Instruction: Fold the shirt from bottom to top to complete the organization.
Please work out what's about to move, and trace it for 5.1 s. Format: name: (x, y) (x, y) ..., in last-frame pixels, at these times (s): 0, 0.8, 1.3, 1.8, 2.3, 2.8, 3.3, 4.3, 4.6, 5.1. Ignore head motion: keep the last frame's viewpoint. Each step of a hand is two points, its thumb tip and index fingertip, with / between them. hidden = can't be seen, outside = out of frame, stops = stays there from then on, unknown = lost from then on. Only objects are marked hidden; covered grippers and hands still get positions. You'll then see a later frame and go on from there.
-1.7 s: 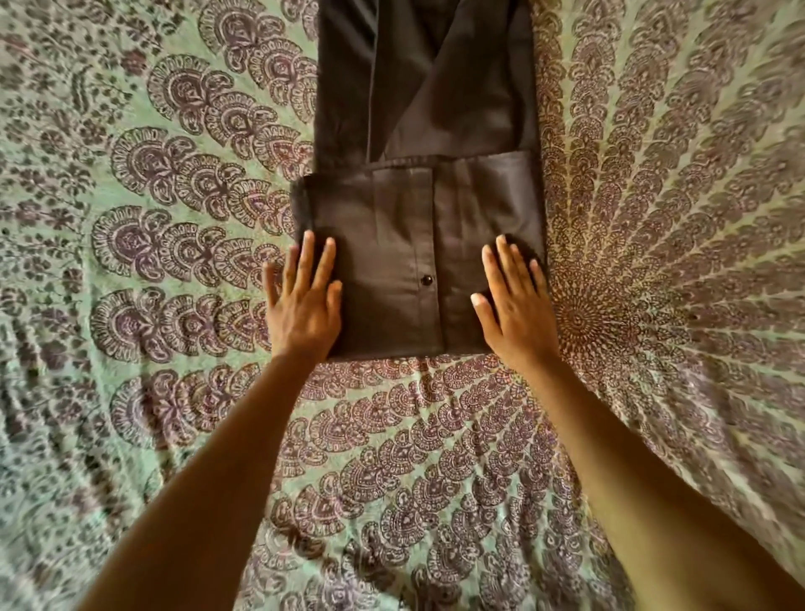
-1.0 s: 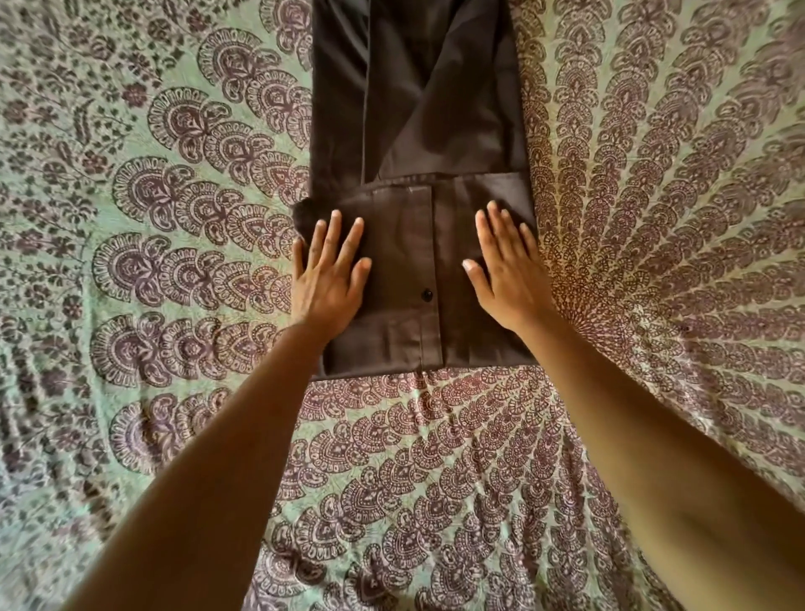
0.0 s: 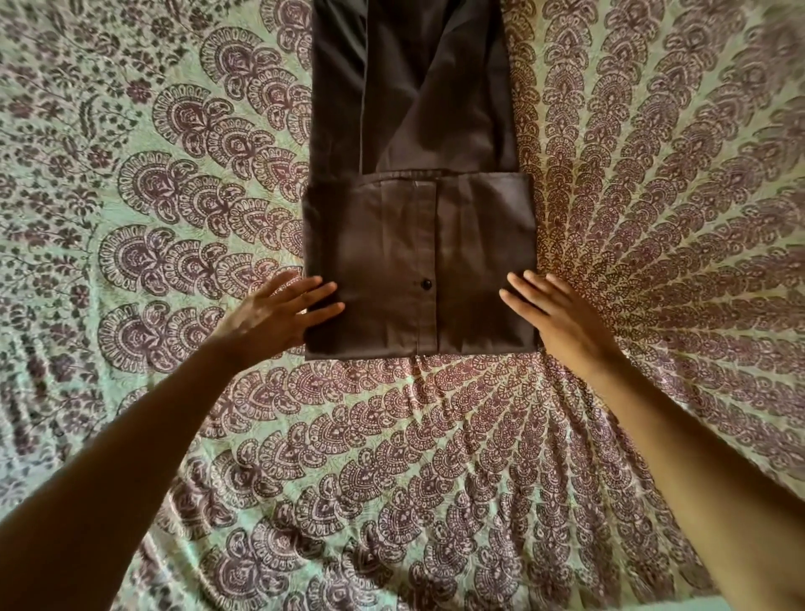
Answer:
dark brown button-up shirt: (419, 183) (422, 57) (418, 65) (415, 62) (415, 62) (415, 62) (413, 64) outside (697, 526) hidden
left hand: (304, 329)/(335, 295) (280, 17)/(282, 27) outside/(293, 1) outside (333, 2)/outside (312, 66)/(296, 51) (346, 67)/(327, 70) (564, 221)/(687, 83) (119, 234)/(253, 251) unknown
right hand: (557, 320)/(507, 285) (556, 29)/(555, 36) outside outside (456, 23)/outside (475, 67)/(510, 38) (471, 77)/(503, 49) (557, 38)/(515, 56) unknown

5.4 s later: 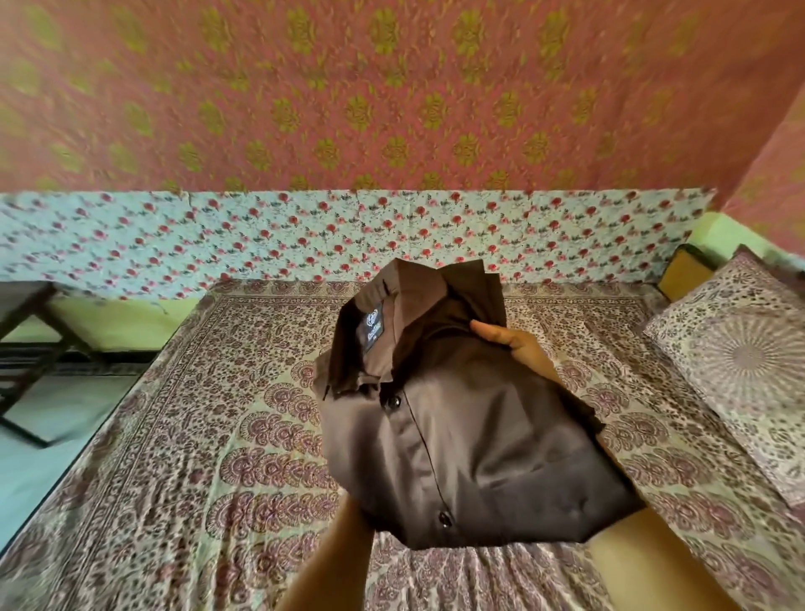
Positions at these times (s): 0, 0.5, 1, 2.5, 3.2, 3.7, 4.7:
dark brown button-up shirt: (463, 416) (442, 410) (259, 492) (84, 591) (64, 592) (51, 605) (65, 609)
right hand: (469, 329)/(449, 331) (490, 346)/(472, 335) (338, 431)/(330, 422) (157, 561)/(175, 549) outside outside (150, 560)/(167, 565)

